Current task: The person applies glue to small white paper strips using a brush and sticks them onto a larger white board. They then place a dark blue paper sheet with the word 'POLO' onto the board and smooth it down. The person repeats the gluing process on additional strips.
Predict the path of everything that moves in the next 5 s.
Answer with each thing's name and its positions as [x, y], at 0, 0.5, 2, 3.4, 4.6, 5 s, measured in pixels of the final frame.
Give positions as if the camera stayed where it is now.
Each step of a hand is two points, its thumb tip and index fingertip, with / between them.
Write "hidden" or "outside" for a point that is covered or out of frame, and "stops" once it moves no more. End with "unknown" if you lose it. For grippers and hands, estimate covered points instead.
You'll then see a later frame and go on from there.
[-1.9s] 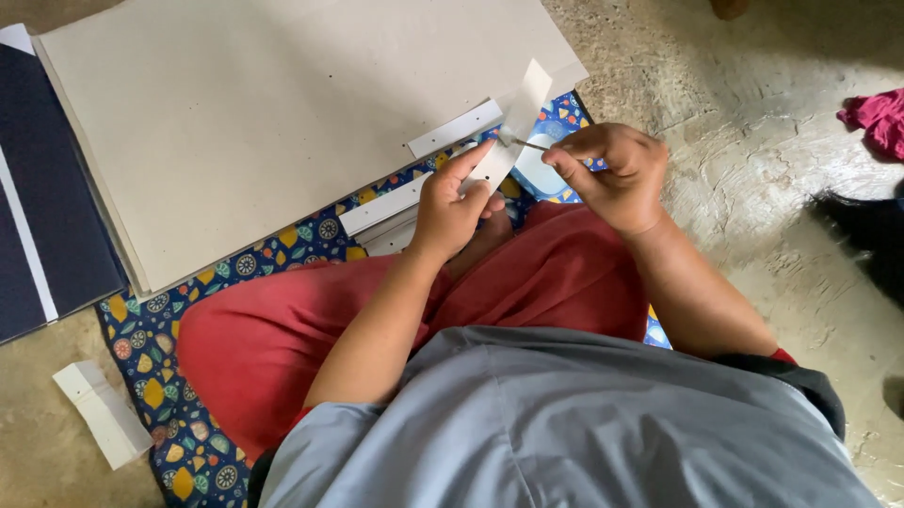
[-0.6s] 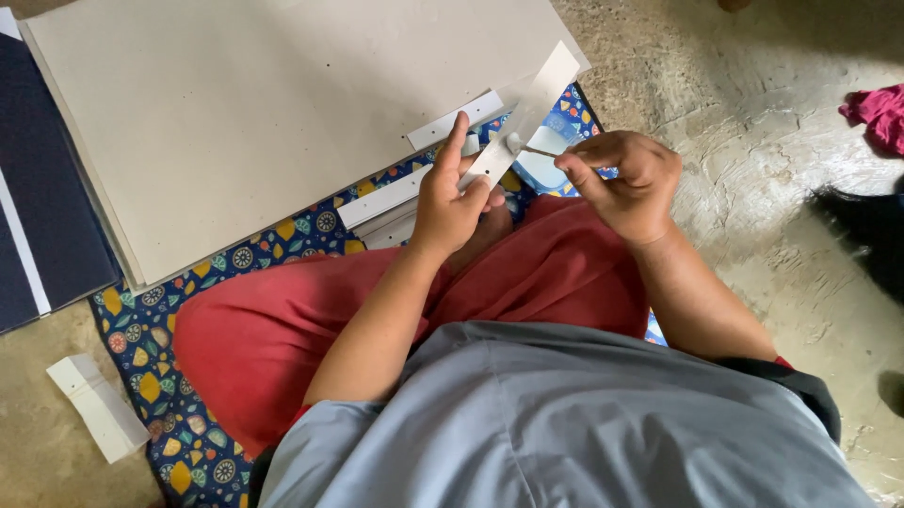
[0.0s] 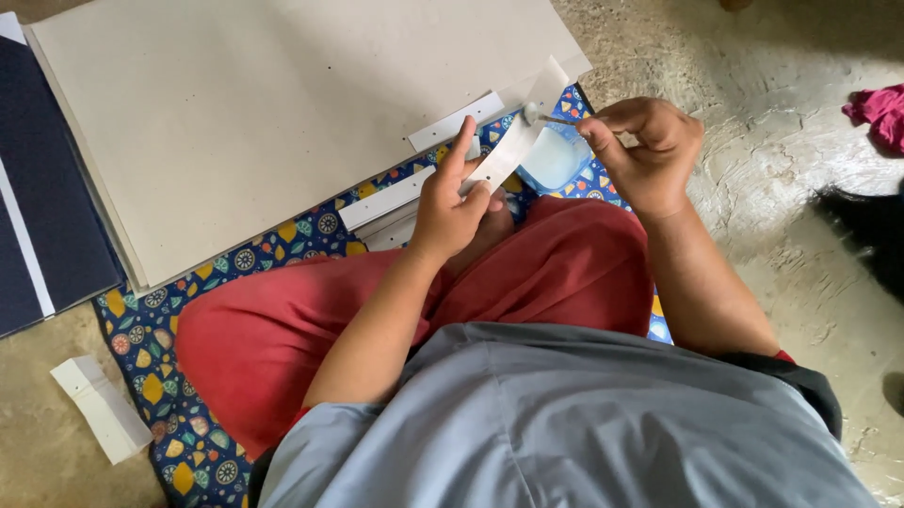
white paper strip with two holes: [520, 133] [515, 122] [413, 113] [419, 103] [420, 99] [400, 129]
thin glue brush: [561, 121] [543, 157] [595, 152] stops
crumpled white tissue: hidden hidden [483, 199] [459, 191] [461, 184] [473, 178]
left hand: [480, 189]/[469, 118] [475, 186]/[459, 115] [408, 166]/[396, 135] [414, 165]/[399, 131] [414, 160]/[401, 128] [377, 177]/[373, 143]
right hand: [582, 122]/[600, 130] [557, 168]/[584, 173] [496, 198]/[495, 192] [467, 163]/[453, 160] [465, 151]/[448, 155] [474, 149]/[476, 145]

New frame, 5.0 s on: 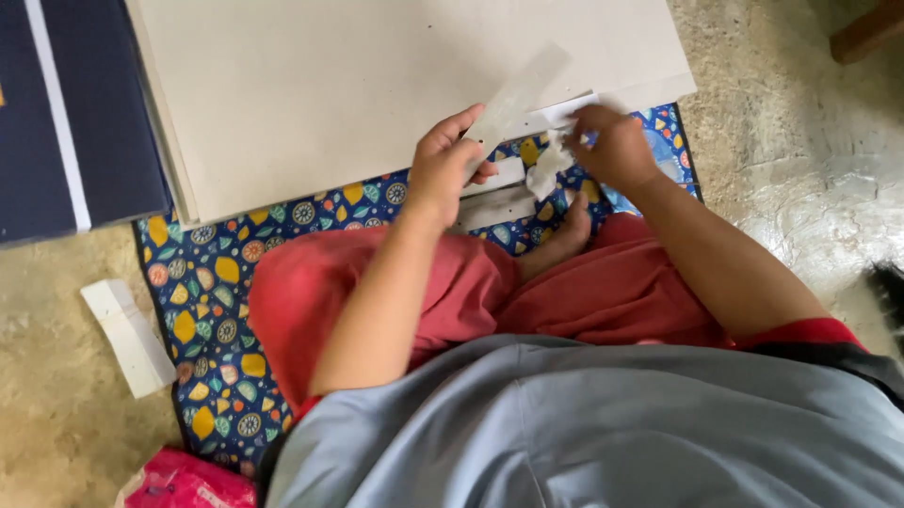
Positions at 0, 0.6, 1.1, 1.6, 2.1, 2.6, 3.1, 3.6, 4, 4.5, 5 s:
white paper strip with two holes: [514, 102] [329, 158] [282, 169] [287, 168] [319, 163] [318, 149] [311, 154] [247, 175] [210, 177] [208, 180] [199, 186]
crumpled white tissue: [548, 167] [528, 149] stops
large paper sheet, grey-white with navy reverse: [395, 82] [395, 82] [395, 82] [395, 82] [398, 109] [384, 114] [394, 118] [399, 113] [395, 109] [395, 105] [402, 106]
left hand: [476, 148]/[479, 109] [228, 176]/[267, 165] [215, 194]/[210, 181] [229, 186]/[228, 174] [266, 221]/[252, 194] [250, 215]/[254, 208] [273, 219]/[299, 223] [275, 211]/[287, 209] [264, 206]/[282, 201] [267, 212]/[271, 198] [273, 208]/[285, 199]
right hand: [572, 140]/[577, 136] [412, 127]/[412, 121] [349, 142]/[342, 129] [340, 163]/[321, 135] [358, 163]/[344, 135] [359, 164]/[350, 136] [356, 170]/[345, 141] [296, 187]/[290, 161] [266, 196]/[260, 185] [249, 199]/[245, 187] [249, 205]/[250, 192]

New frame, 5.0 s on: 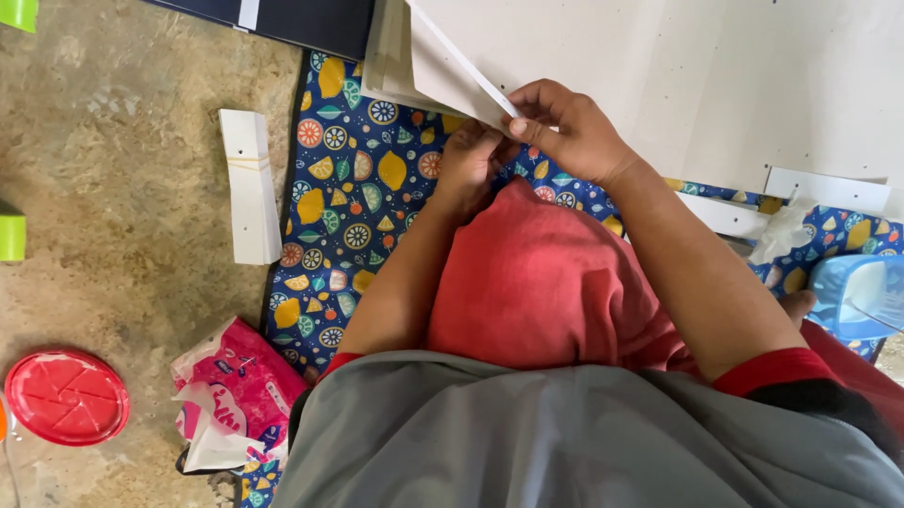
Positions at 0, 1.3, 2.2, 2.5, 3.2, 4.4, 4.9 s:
white paper strip with two holes: [463, 61] [532, 115] [524, 138] [525, 140] [523, 141] [528, 68] [518, 100]
large paper sheet, grey-white with navy reverse: [664, 82] [650, 84] [647, 97] [647, 98] [647, 100] [670, 77] [670, 77]
left hand: [498, 126]/[505, 117] [463, 124]/[462, 121] [463, 129]/[451, 126] [462, 131]/[450, 128] [460, 131]/[448, 126] [529, 90]/[508, 14] [504, 118]/[479, 52]
right hand: [513, 128]/[509, 104] [583, 150]/[594, 114] [574, 166]/[580, 130] [574, 169]/[579, 132] [573, 170]/[579, 133] [550, 139]/[574, 63] [546, 143]/[555, 104]

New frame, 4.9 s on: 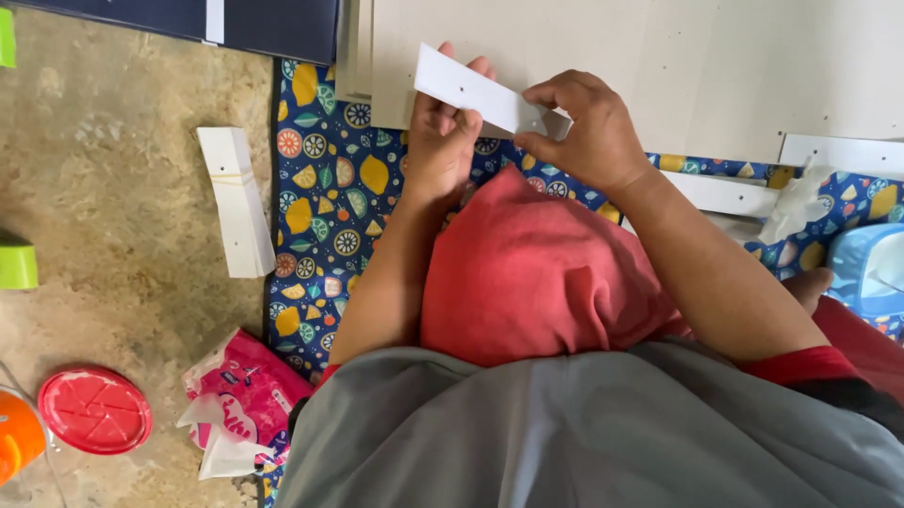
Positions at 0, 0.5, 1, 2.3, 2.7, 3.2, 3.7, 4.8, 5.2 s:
white paper strip with two holes: [492, 100] [501, 127] stops
left hand: [478, 121]/[447, 54] [444, 133]/[433, 136] [451, 129]/[423, 125] [450, 136]/[407, 131] stops
right hand: [526, 141]/[531, 101] [545, 145]/[536, 113] [543, 147]/[537, 112] [537, 148]/[532, 131] [543, 140]/[534, 124] [541, 138]/[535, 124] [546, 145]/[550, 119] [548, 146]/[537, 125] [544, 143]/[531, 129]

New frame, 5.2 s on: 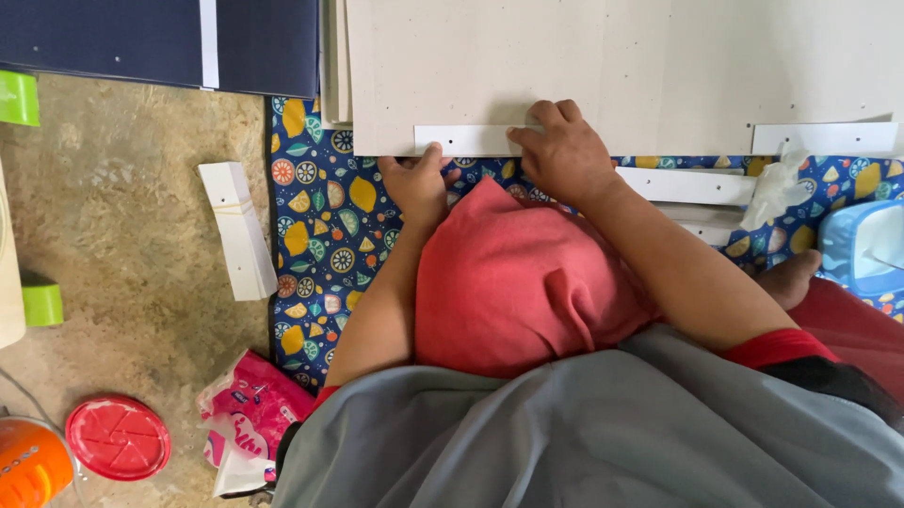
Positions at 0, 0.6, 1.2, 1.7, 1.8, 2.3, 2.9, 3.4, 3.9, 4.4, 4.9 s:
white paper strip with two holes: [484, 141] [485, 136] [485, 135] [484, 138] [484, 137] [483, 136] [482, 130] [490, 132] [441, 111] [402, 91] [455, 95]
crumpled white tissue: [775, 189] [775, 189] [775, 189] [775, 189] [775, 189] [775, 189] [775, 189] [775, 189] [752, 240] [842, 223] [809, 239]
large paper sheet, grey-white with navy reverse: [621, 76] [617, 69] [629, 67] [636, 65] [635, 67] [631, 60] [642, 49] [653, 44] outside outside outside
left hand: [435, 148]/[393, 148] [441, 142]/[398, 141] [432, 143]/[390, 139] [431, 144]/[389, 144] [429, 145]/[387, 146] [428, 143]/[391, 146] [437, 141]/[393, 138] [429, 142]/[392, 138] [381, 109]/[368, 116] [343, 75]/[306, 74] [701, 91]/[718, 33]
right hand: [529, 148]/[515, 135] [484, 148]/[466, 134] [504, 162]/[482, 140] [561, 143]/[556, 145] [558, 139]/[553, 142] [549, 143]/[536, 131] [480, 137]/[468, 134] [590, 153]/[578, 129] [751, 217]/[744, 206] [817, 251]/[799, 243] outside

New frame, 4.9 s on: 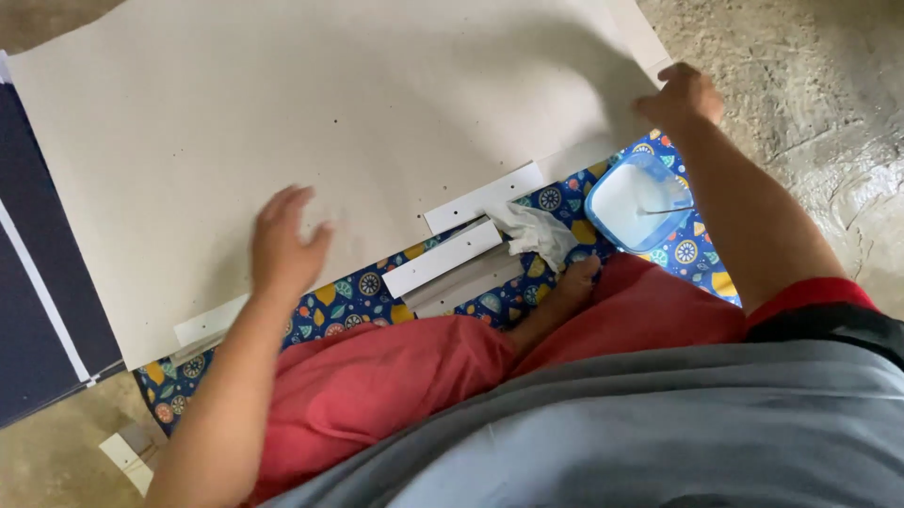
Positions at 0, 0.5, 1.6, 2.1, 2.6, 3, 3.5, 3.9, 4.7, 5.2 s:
large paper sheet, grey-white with navy reverse: [332, 134] [321, 135] [304, 133] [306, 135] [302, 133] [308, 138] [291, 176] [310, 289] [357, 323] [363, 354]
left hand: [326, 229]/[310, 194] [463, 157]/[446, 124] [494, 172]/[475, 126] [487, 173]/[480, 121] [494, 179]/[475, 127] [491, 181]/[479, 127] [499, 189]/[503, 151] [435, 307]/[441, 278] [402, 389]/[399, 372] outside/[285, 493]
right hand: [640, 109]/[662, 79] [506, 159]/[503, 148] [516, 111]/[513, 91] [520, 142]/[521, 90] [554, 160]/[573, 137] [557, 172]/[564, 149] [537, 151]/[519, 129] [471, 307]/[460, 292] [422, 349]/[430, 342] [431, 365]/[433, 350]

